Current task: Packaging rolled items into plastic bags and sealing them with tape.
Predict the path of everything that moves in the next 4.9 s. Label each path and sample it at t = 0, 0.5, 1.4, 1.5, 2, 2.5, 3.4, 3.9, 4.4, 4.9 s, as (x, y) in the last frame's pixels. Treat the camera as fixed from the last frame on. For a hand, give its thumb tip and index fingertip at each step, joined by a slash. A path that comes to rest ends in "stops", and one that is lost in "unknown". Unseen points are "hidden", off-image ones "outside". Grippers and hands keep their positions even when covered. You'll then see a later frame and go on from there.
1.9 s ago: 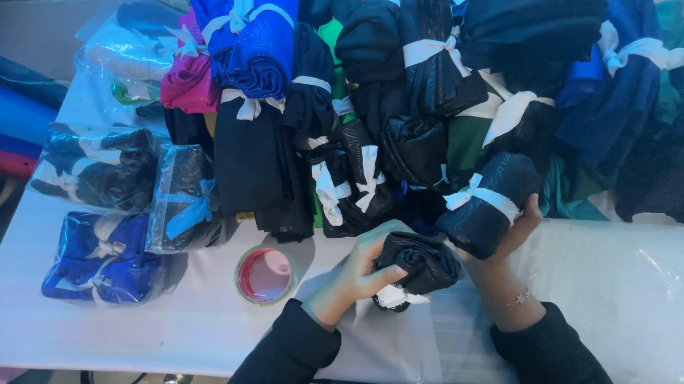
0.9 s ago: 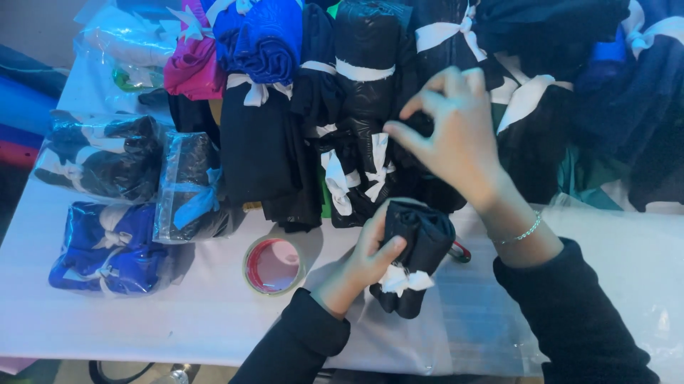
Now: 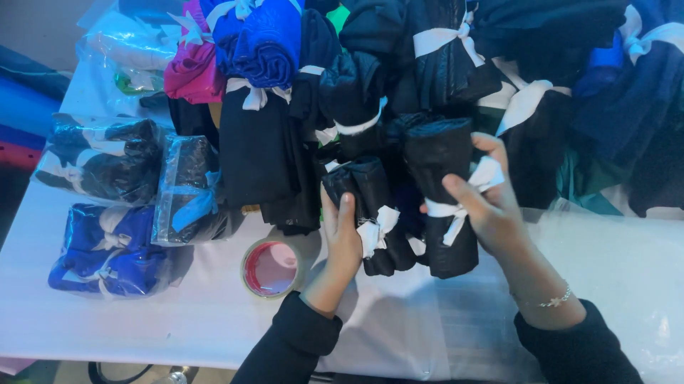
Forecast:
folded black fabric roll with white tie: (370, 217) (374, 215) (386, 225) (387, 232) (405, 289) (388, 332) (386, 333) (390, 333) (391, 331) (395, 296)
shiny black fabric roll with white knot: (446, 197) (428, 212) (434, 224) (443, 222) (433, 228) (449, 298) (452, 303) (454, 295) (454, 293) (437, 260)
black fabric roll with large white bow: (333, 169) (333, 169) (333, 169) (333, 169) (333, 169) (342, 189) (314, 153) (340, 120) (398, 81) (459, 31)
left hand: (344, 193)/(325, 169) (359, 194)/(341, 166) (400, 222)/(387, 188) (400, 226)/(395, 191) (400, 295)/(419, 257) (363, 344)/(418, 336) (365, 344)/(409, 337) (370, 344)/(411, 334) (371, 342)/(412, 334) (384, 308)/(432, 289)
right hand: (450, 184)/(466, 148) (449, 185)/(451, 171) (467, 195)/(458, 185) (481, 190)/(479, 183) (479, 173)/(446, 173) (337, 228)/(366, 173) (333, 180)/(341, 142) (356, 154)/(373, 128) (379, 136)/(392, 122) (438, 49)/(485, 14)

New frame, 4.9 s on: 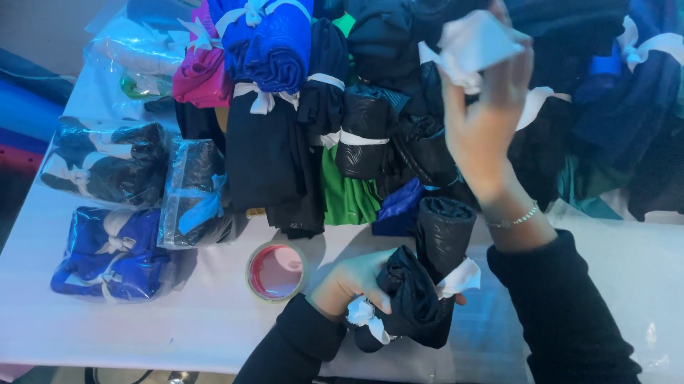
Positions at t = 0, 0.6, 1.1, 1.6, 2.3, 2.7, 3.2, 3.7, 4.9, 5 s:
folded black fabric roll with white tie: (402, 299) (381, 272) (375, 261) (392, 255) (388, 253) (395, 229) (406, 248) (404, 277) stops
shiny black fabric roll with white knot: (442, 261) (420, 226) (411, 221) (412, 214) (417, 215) (453, 241) (461, 234) (456, 245) (460, 275) (460, 275)
black fabric roll with large white bow: (465, 37) (392, 78) stops
clear tape roll with red core: (277, 271) (277, 271) (277, 271) (277, 271) (277, 271) (277, 271) (277, 271) (277, 271) (439, 213) (431, 212)
red and black thread snips: (432, 238) (432, 238) (457, 237) (475, 170) (481, 214) hidden hidden hidden hidden hidden
left hand: (391, 310)/(438, 291) (375, 247)/(394, 238) (381, 228)/(403, 213) (389, 220)/(403, 207) (375, 218)/(393, 206) (397, 200)/(384, 179) (406, 217)/(401, 191) (420, 229)/(434, 224) (441, 251)/(405, 160) (436, 247)/(394, 159)
right hand: (443, 54)/(490, 20) (488, 144)/(470, 134) (469, 254)/(480, 248) (467, 174)/(470, 158) (421, 229)/(432, 182) (450, 223)/(442, 188) (468, 208)/(470, 186) (463, 201)/(464, 178) (501, 231)/(481, 184) (487, 247)/(472, 180)

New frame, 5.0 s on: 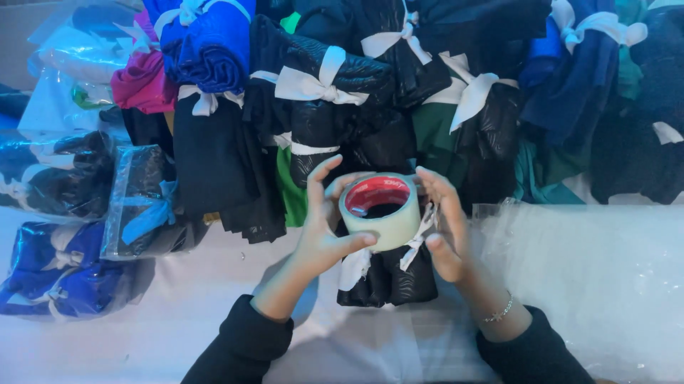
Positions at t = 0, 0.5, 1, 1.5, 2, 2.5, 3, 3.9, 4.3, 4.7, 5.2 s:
clear tape roll with red core: (381, 210) (390, 223) (387, 215) (368, 204) (387, 214) (376, 214) (384, 212) (371, 214) (374, 215) (375, 216) (394, 211)
left hand: (380, 245)/(339, 157) (371, 255)/(359, 182) (354, 233)/(334, 184) (343, 220)/(348, 176) (372, 257)/(368, 179) (352, 236)/(360, 177) (361, 247)/(363, 180) (334, 195)/(357, 188) (373, 255)/(361, 180) (346, 236)/(361, 177) (365, 241)/(366, 186)
right hand: (431, 243)/(420, 175) (398, 235)/(405, 181) (404, 246)/(417, 179) (380, 266)/(422, 188) (375, 251)/(418, 186) (379, 250)/(409, 185) (379, 254)/(424, 199) (380, 247)/(416, 186) (375, 256)/(409, 186) (380, 251)/(416, 180) (379, 244)/(425, 191)

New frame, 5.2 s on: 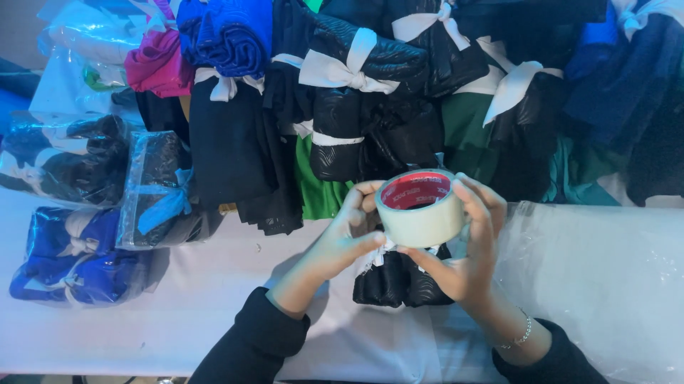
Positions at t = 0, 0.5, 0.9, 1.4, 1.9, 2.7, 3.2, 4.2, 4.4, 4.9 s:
clear tape roll with red core: (420, 208) (398, 209) (405, 220) (401, 214) (396, 218) (406, 217) (411, 207) (403, 210) (403, 210) (396, 207)
left hand: (390, 240)/(390, 181) (361, 216)/(378, 168) (384, 254)/(387, 176) (364, 222)/(388, 186) (367, 250)/(369, 187) (379, 245)/(373, 188) (369, 215)/(368, 160) (365, 219)/(383, 169) (365, 221)/(381, 170) (398, 248)/(373, 166)
right hand: (402, 242)/(458, 189) (418, 238)/(441, 166) (395, 260)/(446, 186) (421, 246)/(447, 192) (435, 243)/(439, 189) (452, 242)/(451, 186) (419, 247)/(464, 197) (418, 245)/(455, 196) (427, 241)/(457, 192) (412, 240)/(439, 188)

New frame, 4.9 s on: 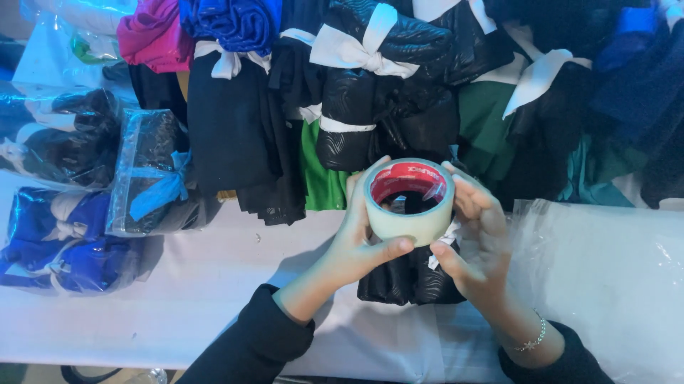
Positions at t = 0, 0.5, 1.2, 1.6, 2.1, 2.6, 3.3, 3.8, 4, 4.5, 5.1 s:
clear tape roll with red core: (409, 202) (409, 198) (409, 201) (412, 202) (409, 200) (402, 198) (398, 194) (391, 192) (391, 192) (403, 208) (407, 201)
left hand: (411, 246)/(386, 157) (425, 248)/(378, 155) (430, 251)/(380, 162) (431, 254)/(378, 164) (426, 251)/(380, 162) (412, 247)/(374, 157) (409, 247)/(359, 155) (406, 241)/(345, 176) (402, 239)/(342, 175) (413, 254)/(353, 190) (414, 246)/(359, 184)
right hand: (425, 238)/(457, 183) (421, 234)/(456, 179) (420, 233)/(444, 181) (414, 232)/(480, 191) (419, 225)/(482, 194) (408, 237)/(467, 194) (412, 239)/(451, 215) (427, 217)/(430, 219) (423, 217)/(433, 215) (443, 215)/(451, 222) (439, 217)/(447, 218)

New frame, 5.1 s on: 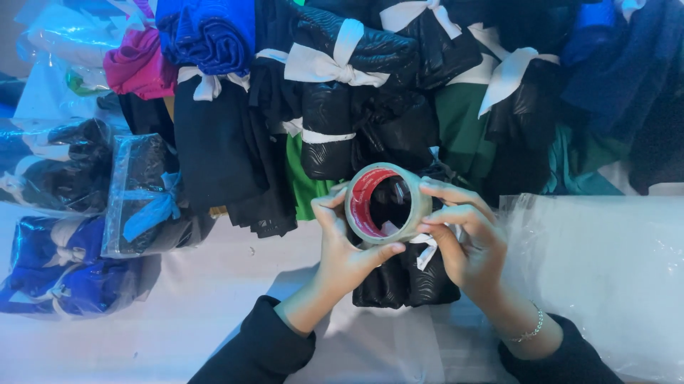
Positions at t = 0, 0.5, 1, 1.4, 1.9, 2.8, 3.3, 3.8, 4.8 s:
clear tape roll with red core: (388, 204) (393, 207) (404, 216) (406, 222) (416, 254) (412, 263) (400, 247) (396, 241) (390, 232)
red and black thread snips: (456, 194) (456, 194) (456, 194) (456, 194) (456, 194) (462, 189) (464, 188) (493, 170) (523, 182)
left hand: (399, 248)/(342, 191) (399, 253)/(353, 190) (391, 257)/(368, 188) (388, 262)/(380, 191) (396, 307)/(389, 199) (413, 311)/(422, 221) (400, 301)/(394, 201) (398, 294)/(398, 198) (395, 287)/(379, 197)
right hand: (418, 218)/(425, 219) (451, 205)/(447, 209) (470, 201)/(461, 207) (488, 199)/(475, 209) (465, 214)/(447, 218) (433, 209)/(425, 216) (461, 199)/(469, 183) (516, 193)/(507, 153) (512, 199)/(499, 164)

